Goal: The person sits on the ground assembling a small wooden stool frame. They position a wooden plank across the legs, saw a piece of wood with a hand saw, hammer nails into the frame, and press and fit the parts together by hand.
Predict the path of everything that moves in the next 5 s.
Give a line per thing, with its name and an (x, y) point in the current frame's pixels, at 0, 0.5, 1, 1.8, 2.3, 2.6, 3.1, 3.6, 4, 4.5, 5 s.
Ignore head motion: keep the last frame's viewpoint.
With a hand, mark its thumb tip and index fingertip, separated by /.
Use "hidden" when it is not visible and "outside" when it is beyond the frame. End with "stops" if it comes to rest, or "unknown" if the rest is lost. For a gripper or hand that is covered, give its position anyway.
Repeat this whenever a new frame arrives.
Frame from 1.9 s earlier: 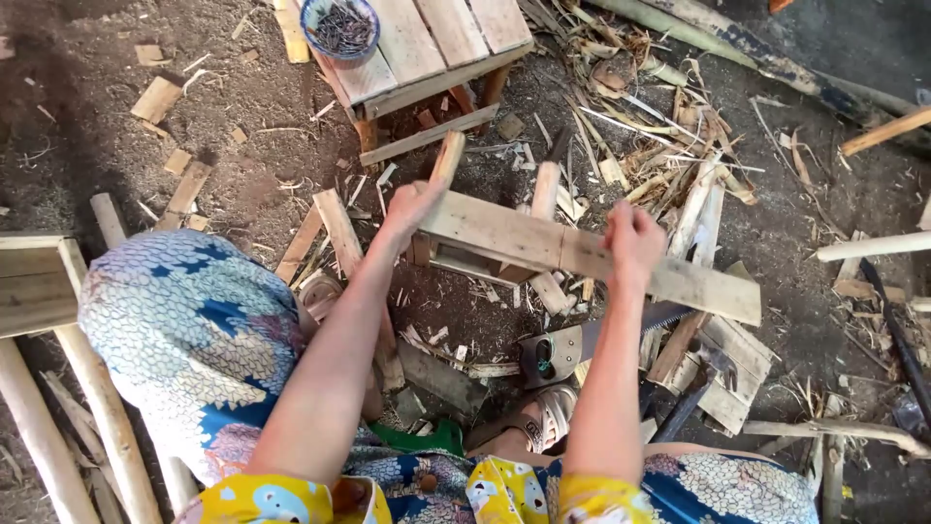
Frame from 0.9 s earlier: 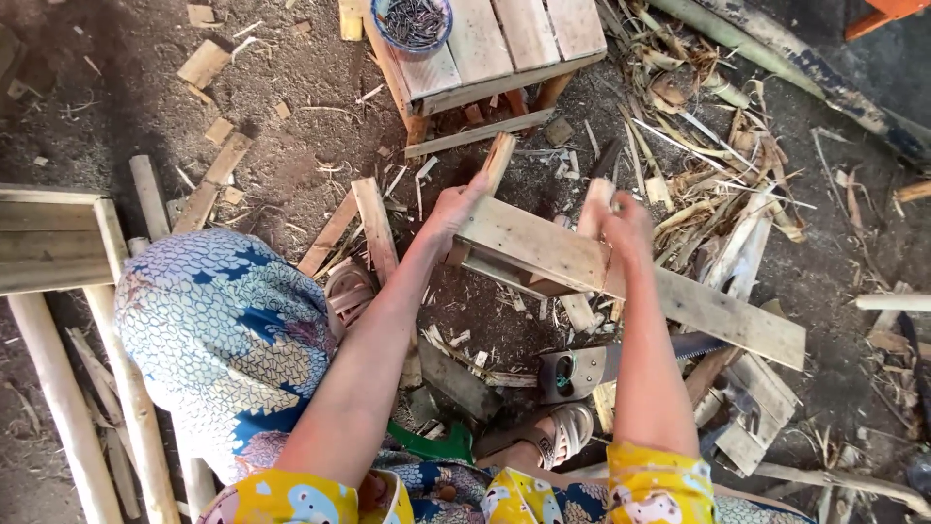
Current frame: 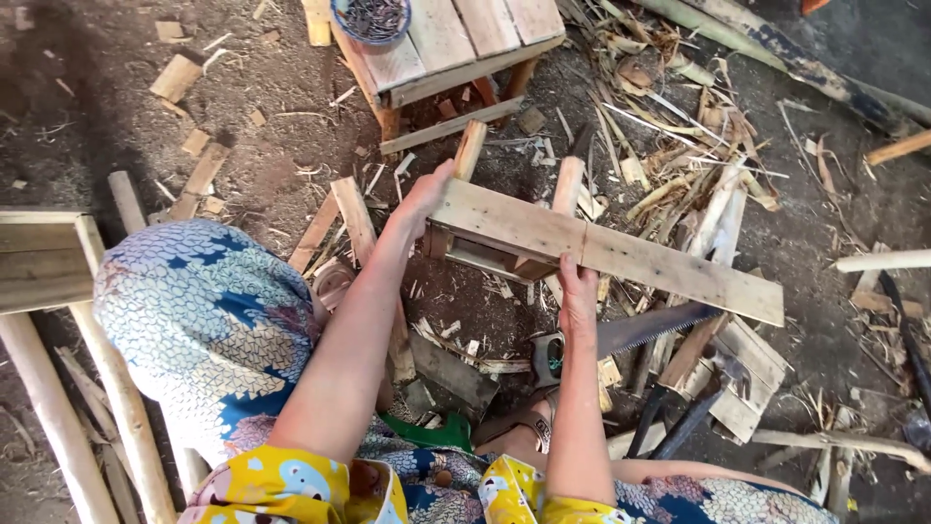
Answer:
left hand: (452, 159)/(454, 184) (430, 142)/(454, 173) (444, 147)/(450, 179) (442, 135)/(450, 165) (459, 142)/(455, 167) (451, 149)/(459, 149) (444, 153)/(456, 166) (445, 158)/(440, 157) (448, 160)/(459, 175) (447, 161)/(446, 164) (462, 145)/(460, 180)
right hand: (563, 254)/(577, 243) (560, 250)/(579, 242) (560, 256)/(571, 250) (556, 243)/(556, 247) (566, 242)/(569, 245) (567, 242)/(568, 247) (564, 245)/(564, 252) (561, 237)/(570, 245) (567, 227)/(572, 243) (560, 241)/(571, 234) (603, 245)/(591, 242)

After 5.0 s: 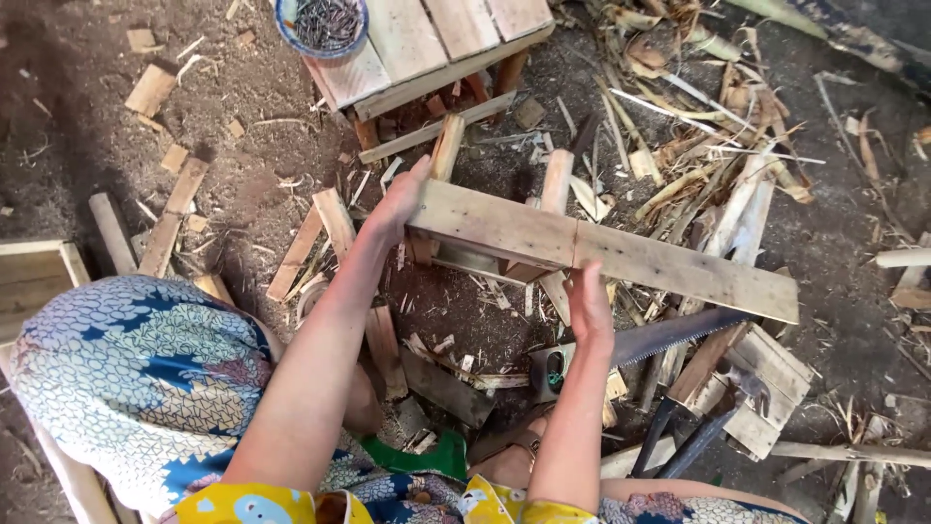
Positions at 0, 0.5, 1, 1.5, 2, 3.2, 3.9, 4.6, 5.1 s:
hand saw with wooden handle: (626, 348) (626, 348) (626, 348) (626, 348) (632, 366) (643, 389) (644, 348) (598, 332) (593, 326)
left hand: (439, 154)/(443, 189) (437, 164)/(443, 190) (435, 163)/(442, 183) (435, 155)/(416, 150) (547, 230)/(547, 208) (553, 224)/(557, 222) (556, 222)/(539, 236) (565, 219)/(543, 232) (565, 217)/(543, 244)
right hand: (598, 257)/(591, 247) (543, 187)/(580, 178) (547, 194)/(568, 200) (462, 231)/(473, 185) (561, 351)/(578, 354) (584, 368)/(616, 373) (624, 443)/(615, 447) (590, 428)/(586, 426) (576, 419)/(574, 413)

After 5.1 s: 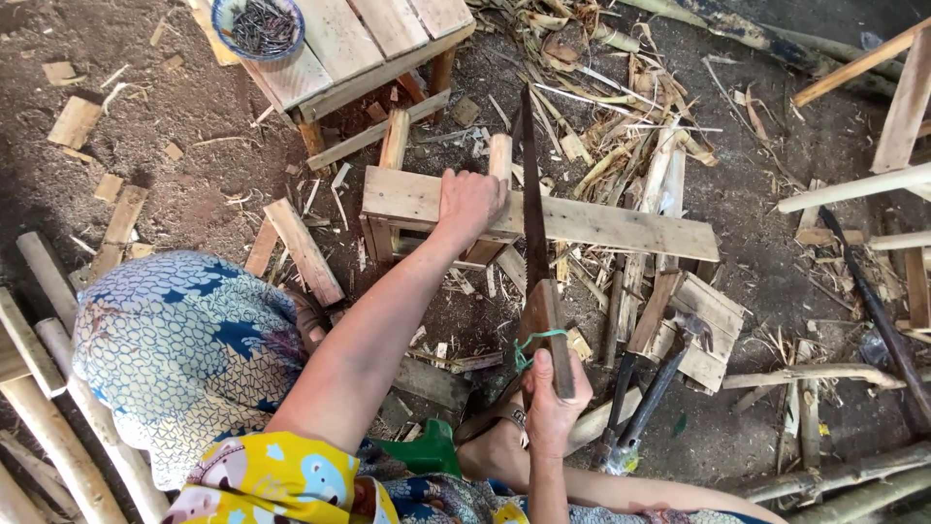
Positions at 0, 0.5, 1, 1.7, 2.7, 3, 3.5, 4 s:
hand saw with wooden handle: (537, 259) (536, 233) (536, 232) (534, 271) (532, 220) (538, 284) (534, 248) (531, 292)
right hand: (539, 355)/(537, 352) (538, 303)/(532, 334) (534, 311)/(532, 333) (538, 361)/(538, 357) (540, 297)/(542, 294) (548, 393)/(555, 393) (547, 340)/(557, 345) (531, 399)/(526, 403)

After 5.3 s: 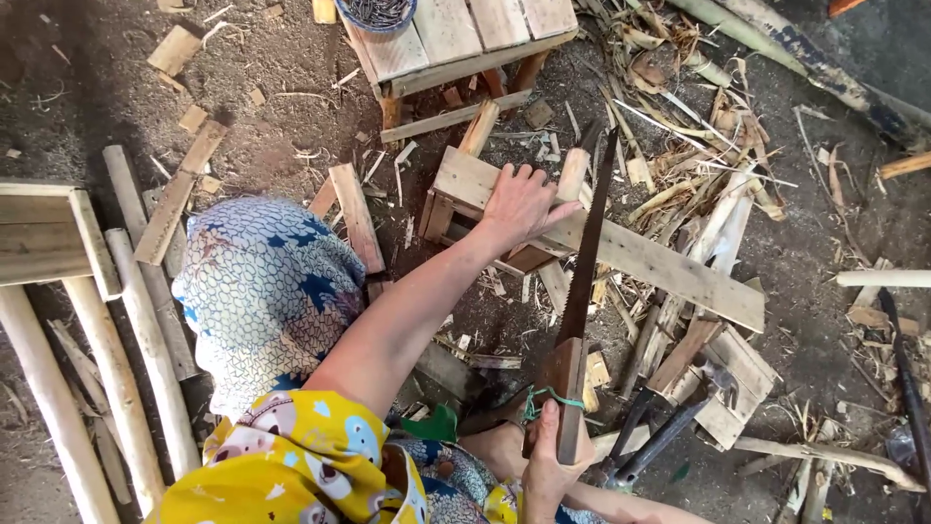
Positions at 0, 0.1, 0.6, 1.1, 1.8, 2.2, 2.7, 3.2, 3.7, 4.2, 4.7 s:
long wooden plank: (596, 240) (599, 240) (593, 237) (590, 233) (586, 231) (586, 231) (585, 231) (579, 230) (582, 228) stops
hand saw with wooden handle: (577, 306) (577, 306) (577, 304) (578, 302) (584, 291) (591, 255) (590, 263) (584, 314) (588, 320) (590, 314) (589, 255)
left hand: (579, 206)/(540, 205) (577, 206)/(541, 203) (573, 205)/(553, 192) (573, 181)/(547, 207) (568, 180)/(550, 209) stops
right hand: (549, 406)/(543, 416) (549, 406)/(543, 416) (550, 401)/(546, 404) (548, 403)/(543, 403) (567, 396)/(562, 394) (581, 336)/(575, 335) (573, 336)/(592, 328) (575, 419)/(570, 444) (588, 441)/(588, 445) (592, 411)/(591, 423) (570, 330)/(589, 330)

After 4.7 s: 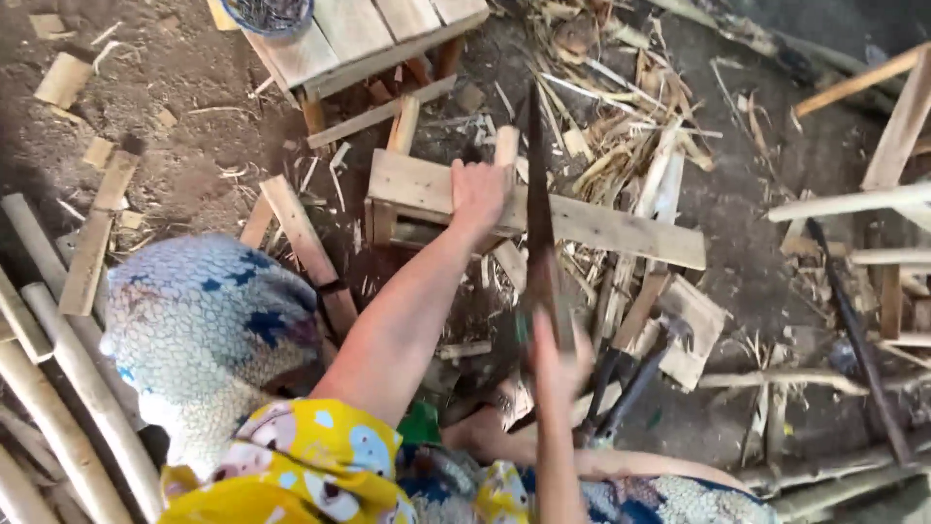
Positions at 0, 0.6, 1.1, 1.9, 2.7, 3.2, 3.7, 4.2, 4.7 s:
hand saw with wooden handle: (541, 240) (540, 265) (535, 299) (528, 241) (533, 209) (534, 239) (524, 299) (535, 313) (528, 295)
left hand: (509, 167)/(494, 186) (514, 172)/(501, 187) (495, 167)/(493, 188) (490, 175)/(487, 189) (501, 161)/(490, 180) (497, 166)/(495, 179) (488, 161)/(481, 180) (501, 162)/(492, 183) (500, 162)/(486, 176)
right hand: (532, 318)/(551, 315) (540, 341)/(537, 337) (538, 404)/(532, 417) (522, 327)/(518, 337) (523, 293)/(523, 297) (528, 331)/(520, 347) (514, 414)/(511, 407) (531, 429)/(548, 434) (515, 397)/(518, 402)

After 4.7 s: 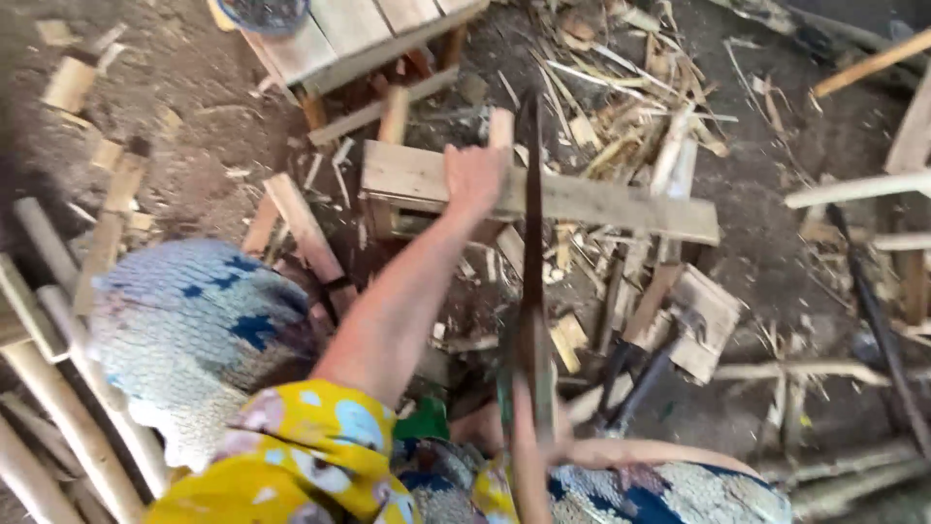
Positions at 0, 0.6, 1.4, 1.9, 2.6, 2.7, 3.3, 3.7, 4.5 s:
long wooden plank: (540, 195) (542, 206) (544, 202) (541, 202) (523, 201) stops
hand saw with wooden handle: (532, 284) (565, 245) (633, 263) (689, 285) (657, 280) (655, 279) (666, 284) (556, 275) (532, 297)
left hand: (503, 152)/(490, 166) (510, 158)/(498, 184) (526, 176)/(497, 175) (513, 159)/(491, 188) (513, 161)/(494, 182) (511, 160)/(494, 181) (511, 160)/(493, 182) (509, 156)/(493, 187) (505, 155)/(491, 186)
right hand: (521, 385)/(524, 391) (549, 330)/(545, 343) (606, 353)/(601, 352) (654, 348)/(652, 351) (630, 336)/(628, 347) (623, 333)/(625, 343) (618, 330)/(614, 337) (548, 383)/(543, 389) (529, 428)/(523, 428)

